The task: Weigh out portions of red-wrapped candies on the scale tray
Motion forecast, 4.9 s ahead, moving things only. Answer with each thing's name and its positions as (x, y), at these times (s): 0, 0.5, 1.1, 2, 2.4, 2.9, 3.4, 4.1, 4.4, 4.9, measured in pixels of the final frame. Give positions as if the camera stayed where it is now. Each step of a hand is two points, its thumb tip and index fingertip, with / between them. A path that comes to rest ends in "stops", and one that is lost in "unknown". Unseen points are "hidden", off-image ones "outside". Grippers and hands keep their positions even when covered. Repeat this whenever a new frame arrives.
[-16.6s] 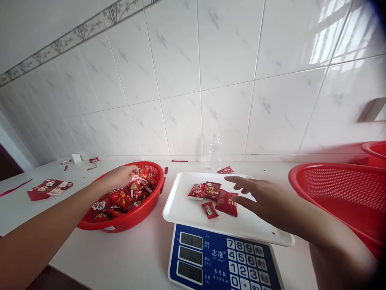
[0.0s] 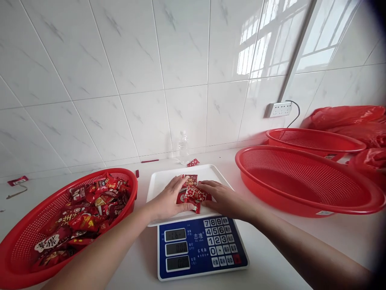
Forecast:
small red candy with white label: (193, 206) (193, 206) (193, 206) (180, 194) (173, 189) (162, 174) (165, 179) (168, 188) (167, 186) (174, 186)
large red candy packet with gold print: (207, 189) (207, 189) (207, 189) (207, 189) (207, 189) (207, 187) (233, 178) (278, 179) hidden hidden
red candy with round white logo: (182, 197) (180, 196) (181, 193) (183, 189) (176, 177) (165, 169) (166, 174) (170, 173) (167, 174) (170, 181)
small dark red candy: (162, 197) (163, 194) (209, 172) (215, 170) (217, 177) (203, 184) (234, 165) (278, 167) hidden hidden
left hand: (194, 206)/(187, 176) (168, 196)/(173, 192) (201, 184)/(197, 173) (182, 195)/(187, 192) (178, 177)/(178, 175) (160, 170)/(164, 165) (167, 168)/(170, 169) (172, 171)/(175, 171) (172, 171)/(175, 172) (179, 185)/(183, 182)
right hand: (203, 201)/(195, 186) (196, 212)/(187, 202) (210, 179)/(202, 172) (219, 174)/(214, 169) (219, 181)/(211, 176) (205, 190)/(197, 183) (233, 168)/(227, 163) (275, 167)/(274, 162) (217, 187)/(213, 177) (199, 191)/(191, 181)

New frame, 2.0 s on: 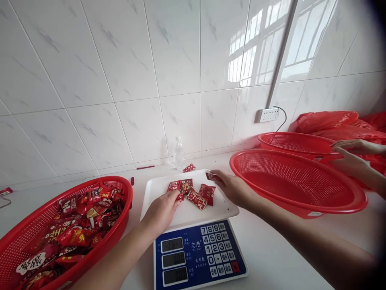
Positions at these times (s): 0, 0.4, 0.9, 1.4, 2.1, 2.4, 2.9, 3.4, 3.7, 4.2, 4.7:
small red candy with white label: (175, 201) (170, 196) (158, 181) (162, 186) (164, 196) (163, 193) (171, 193) (175, 202) (173, 201) (171, 200) (167, 193)
large red candy packet with gold print: (207, 193) (207, 193) (204, 192) (228, 183) (270, 183) hidden hidden hidden hidden hidden hidden
dark red candy packet with gold lettering: (186, 186) (186, 186) (186, 186) (186, 186) (186, 186) (186, 186) (186, 186) (186, 186) (186, 188) (194, 190) (191, 192)
red candy packet with white spots: (197, 199) (197, 199) (197, 199) (197, 199) (197, 199) (197, 199) (192, 194) (193, 189) (191, 189) (187, 190) (183, 191)
red candy with round white logo: (180, 196) (172, 184) (160, 177) (161, 182) (165, 181) (162, 182) (166, 189) (172, 200) (167, 203) (171, 203) (171, 203)
small dark red candy: (211, 176) (213, 182) (200, 190) (228, 169) (270, 171) hidden hidden hidden hidden hidden hidden
left hand: (179, 202)/(184, 198) (174, 184)/(174, 182) (156, 177)/(160, 172) (163, 175)/(166, 176) (168, 179)/(170, 178) (167, 178)/(171, 178) (175, 192)/(179, 189) (175, 204)/(182, 196) (182, 210)/(187, 200) (170, 202)/(177, 197) (170, 194)/(175, 186)
right hand: (215, 179)/(210, 174) (215, 186)/(207, 181) (202, 196)/(194, 189) (228, 173)/(222, 168) (268, 170)/(266, 165) (213, 192)/(209, 182) (196, 197)/(188, 187) (193, 191)/(188, 184) (184, 196)/(180, 184) (201, 196)/(192, 194) (194, 191)/(188, 188)

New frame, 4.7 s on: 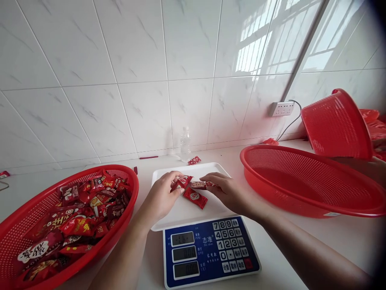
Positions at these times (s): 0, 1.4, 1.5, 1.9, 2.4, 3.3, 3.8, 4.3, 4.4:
small red candy with white label: (176, 185) (177, 197) (177, 199) (177, 198) (177, 198) (177, 198) (177, 198) (179, 197) (180, 196)
dark red candy packet with gold lettering: (202, 185) (197, 186) (200, 188) (201, 195) (200, 194) (200, 187) (221, 169) (280, 164) hidden
red candy packet with white spots: (197, 184) (187, 180) (185, 179) (162, 166) (165, 167) (168, 170) (175, 178) (184, 190) (183, 190)
red candy with round white logo: (195, 197) (195, 197) (195, 197) (195, 197) (186, 197) (190, 197) (220, 172) hidden hidden
left hand: (182, 186)/(186, 179) (192, 179)/(192, 177) (184, 173)/(183, 170) (158, 160)/(153, 159) (162, 160)/(159, 159) (166, 162)/(162, 161) (174, 167)/(173, 166) (188, 185)/(186, 182) (187, 185)/(186, 181)
right hand: (207, 185)/(199, 181) (186, 190)/(181, 168) (186, 191)/(183, 167) (197, 209)/(191, 189) (207, 200)/(196, 195) (197, 209)/(192, 193) (226, 174)/(220, 169) (288, 161)/(286, 165) (288, 160)/(287, 157)

